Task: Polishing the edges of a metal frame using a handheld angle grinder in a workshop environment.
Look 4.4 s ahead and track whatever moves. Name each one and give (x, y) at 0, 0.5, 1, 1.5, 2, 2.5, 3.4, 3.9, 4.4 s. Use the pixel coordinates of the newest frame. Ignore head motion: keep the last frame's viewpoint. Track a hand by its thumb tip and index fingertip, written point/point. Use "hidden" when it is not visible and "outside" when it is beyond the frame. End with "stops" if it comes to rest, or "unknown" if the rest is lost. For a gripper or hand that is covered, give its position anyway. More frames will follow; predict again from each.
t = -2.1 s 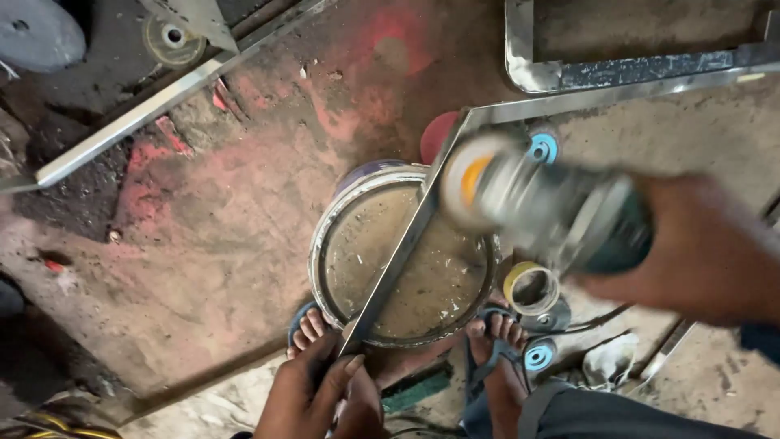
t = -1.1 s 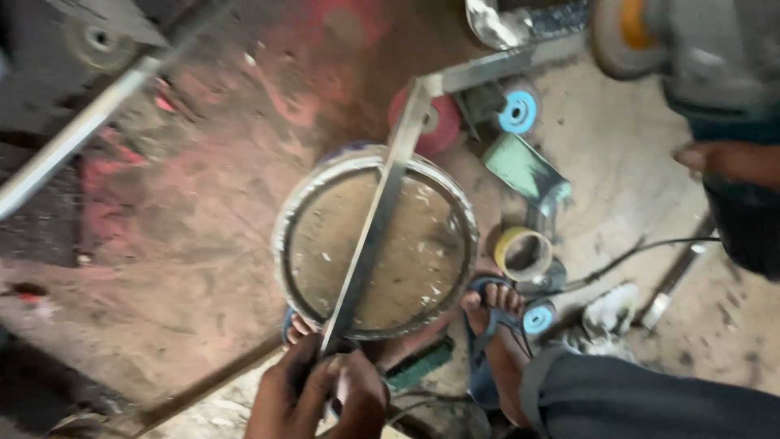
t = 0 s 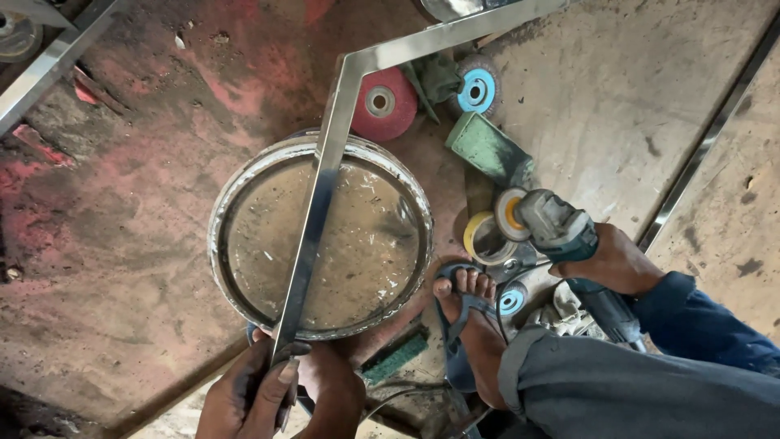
teal and grey angle grinder: (561, 232) (636, 185) (515, 204) (479, 230) (512, 136) (504, 119) (433, 269) (477, 172) (515, 115)
bent steel frame bar: (334, 134) (351, 137) (359, 147) (369, 146) (368, 151) (369, 150) (364, 142) (349, 187) (362, 160)
left hand: (291, 362)/(304, 346) (297, 359)/(309, 350) (304, 361)/(310, 349) (306, 364)/(318, 342) (308, 362)/(317, 337) (302, 364)/(315, 326) (303, 364)/(315, 353) (302, 363)/(315, 334) (304, 366)/(317, 336)
right hand: (553, 272)/(551, 243) (454, 281)/(465, 270) (534, 282)/(523, 180) (514, 307)/(492, 206) (535, 245)/(534, 149) (519, 223)/(535, 130) (470, 333)/(433, 224) (502, 265)/(503, 179) (518, 217)/(529, 134)

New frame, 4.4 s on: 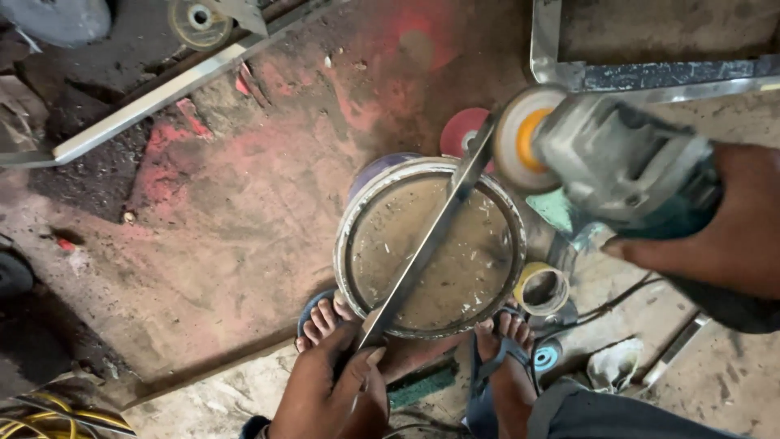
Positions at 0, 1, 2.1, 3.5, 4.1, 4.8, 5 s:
teal and grey angle grinder: (622, 167) (523, 270) (528, 263) (530, 261) (518, 279) (520, 280) (600, 170)
bent steel frame bar: (468, 178) (457, 157) (452, 164) (463, 159) (467, 160) (469, 162) (461, 181)
left hand: (376, 348)/(387, 326) (366, 349)/(371, 339) (367, 349)/(377, 337) (371, 349)/(377, 326) (374, 348)/(380, 320) stops
right hand: (609, 255)/(629, 187) (550, 335)/(528, 255) (556, 329)/(563, 241) (565, 327)/(561, 257) (559, 345)/(544, 267) (558, 345)/(544, 256) (604, 262)/(614, 182)

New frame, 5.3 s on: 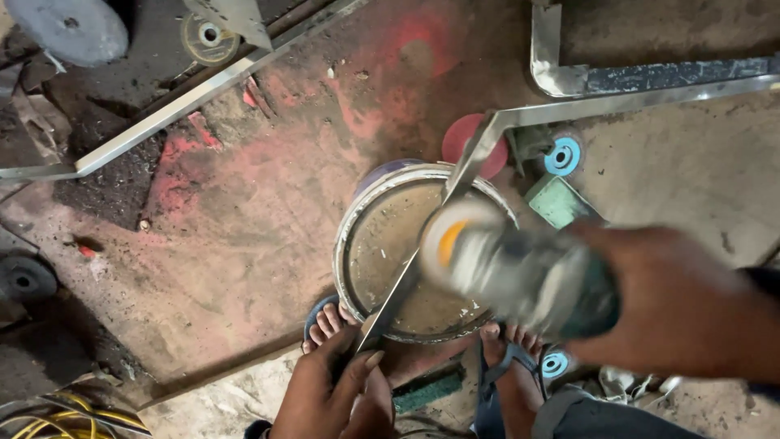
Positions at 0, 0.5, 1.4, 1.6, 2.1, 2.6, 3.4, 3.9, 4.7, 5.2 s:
teal and grey angle grinder: (524, 274) (607, 161) (492, 294) (530, 233) (529, 238) (529, 245) (556, 219) (563, 238) (624, 156) (574, 215)
bent steel frame bar: (464, 173) (460, 181) (445, 174) (455, 143) (454, 149) (453, 151) (465, 143) (468, 160) (469, 178) (483, 143)
left hand: (375, 353)/(382, 329) (372, 354)/(379, 334) (365, 353)/(374, 349) (364, 354)/(372, 351) (364, 353)/(370, 358) (363, 353)/(372, 347) (367, 351)/(368, 351) (376, 350)/(380, 326) (380, 348)/(383, 333) (374, 353)/(376, 360)
right hand: (561, 347)/(549, 263) (601, 257)/(618, 177) (530, 358)/(530, 283) (558, 312)/(561, 231) (553, 314)/(562, 237) (549, 322)/(562, 243) (581, 300)/(585, 222) (599, 312)/(594, 226) (627, 245)/(644, 148) (603, 303)/(596, 237)

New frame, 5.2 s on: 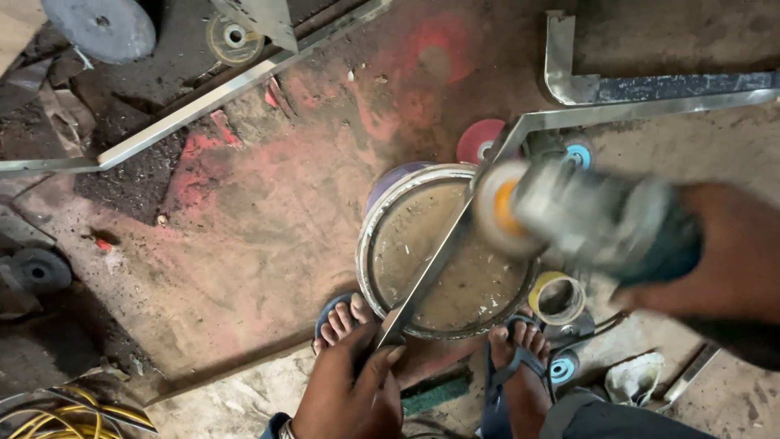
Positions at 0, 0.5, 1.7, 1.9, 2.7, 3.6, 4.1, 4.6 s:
teal and grey angle grinder: (591, 219) (545, 270) (516, 287) (520, 271) (551, 228) (599, 173) (602, 182) (571, 234)
bent steel frame bar: (505, 149) (489, 173) (463, 172) (455, 169) (464, 144) (453, 179) (463, 187) (491, 155)
left hand: (394, 350)/(395, 358) (394, 350)/(395, 348) (386, 348)/(393, 344) (381, 348)/(390, 334) (385, 348)/(386, 360) (390, 347)/(383, 366) (394, 347)/(396, 351) (395, 351)/(396, 340)
right hand: (620, 306)/(612, 241) (575, 349)/(553, 269) (545, 344)/(554, 279) (549, 336)/(555, 263) (565, 310)/(585, 230) (603, 267)/(620, 182) (605, 268)/(623, 184) (599, 316)/(589, 242)

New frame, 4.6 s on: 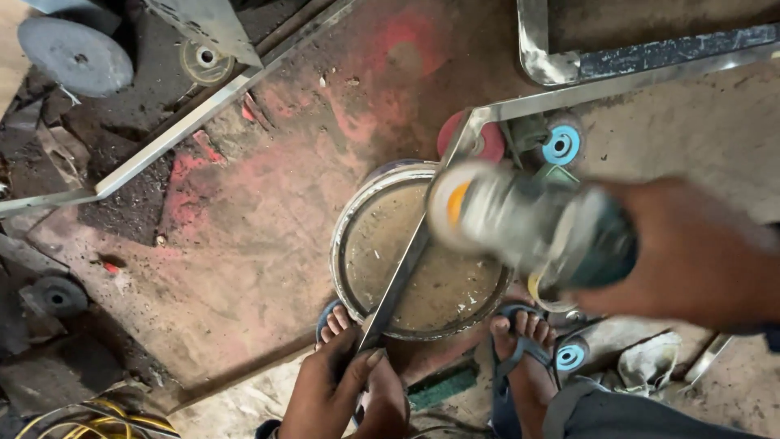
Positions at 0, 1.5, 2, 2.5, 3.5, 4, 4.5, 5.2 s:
teal and grey angle grinder: (536, 226) (584, 180) (618, 152) (563, 232) (552, 267) (632, 143) (568, 195) (549, 173)
bent steel frame bar: (457, 150) (454, 204) (460, 182) (478, 159) (469, 166) (467, 174) (449, 199) (429, 192)
left hand: (373, 354)/(378, 342) (384, 352)/(390, 329) (387, 352)/(390, 331) (386, 351)/(387, 333) (386, 355)/(387, 337) (389, 355)/(384, 325) (380, 357)/(387, 334) (369, 354)/(371, 338)
right hand: (567, 309)/(556, 231) (597, 272)/(604, 204) (608, 243)/(625, 157) (589, 305)/(588, 241) (583, 340)/(573, 261) (613, 236)/(672, 129) (592, 283)/(589, 210) (569, 270)/(565, 186)

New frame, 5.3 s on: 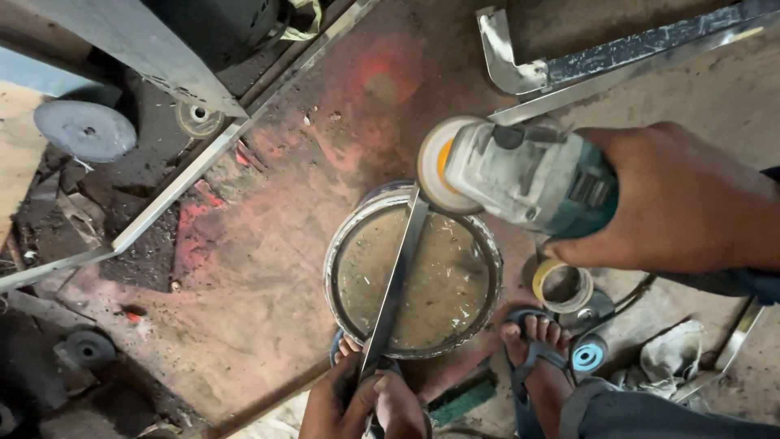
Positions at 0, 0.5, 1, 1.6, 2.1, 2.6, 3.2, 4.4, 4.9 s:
teal and grey angle grinder: (522, 174) (504, 225) (487, 278) hidden hidden (748, 258) (735, 272) (694, 293) (693, 280)
bent steel frame bar: (418, 210) (429, 158) (426, 184) (410, 185) (447, 197) (506, 186) (437, 204) (473, 124) (473, 124)
left hand: (377, 376)/(379, 359) (377, 377)/(387, 357) (379, 376)/(378, 383) (372, 361)/(378, 362) (384, 396)/(372, 408) (417, 426)/(387, 430) (384, 387)/(366, 373) (483, 247)/(443, 135) unknown
right hand: (550, 268)/(542, 186) (536, 308)/(520, 222) (531, 344)/(513, 274) (519, 330)/(536, 318) (522, 336)/(528, 330) (523, 327)/(524, 320) (622, 314)/(636, 294) (662, 321)/(665, 294) (662, 307)/(669, 280)

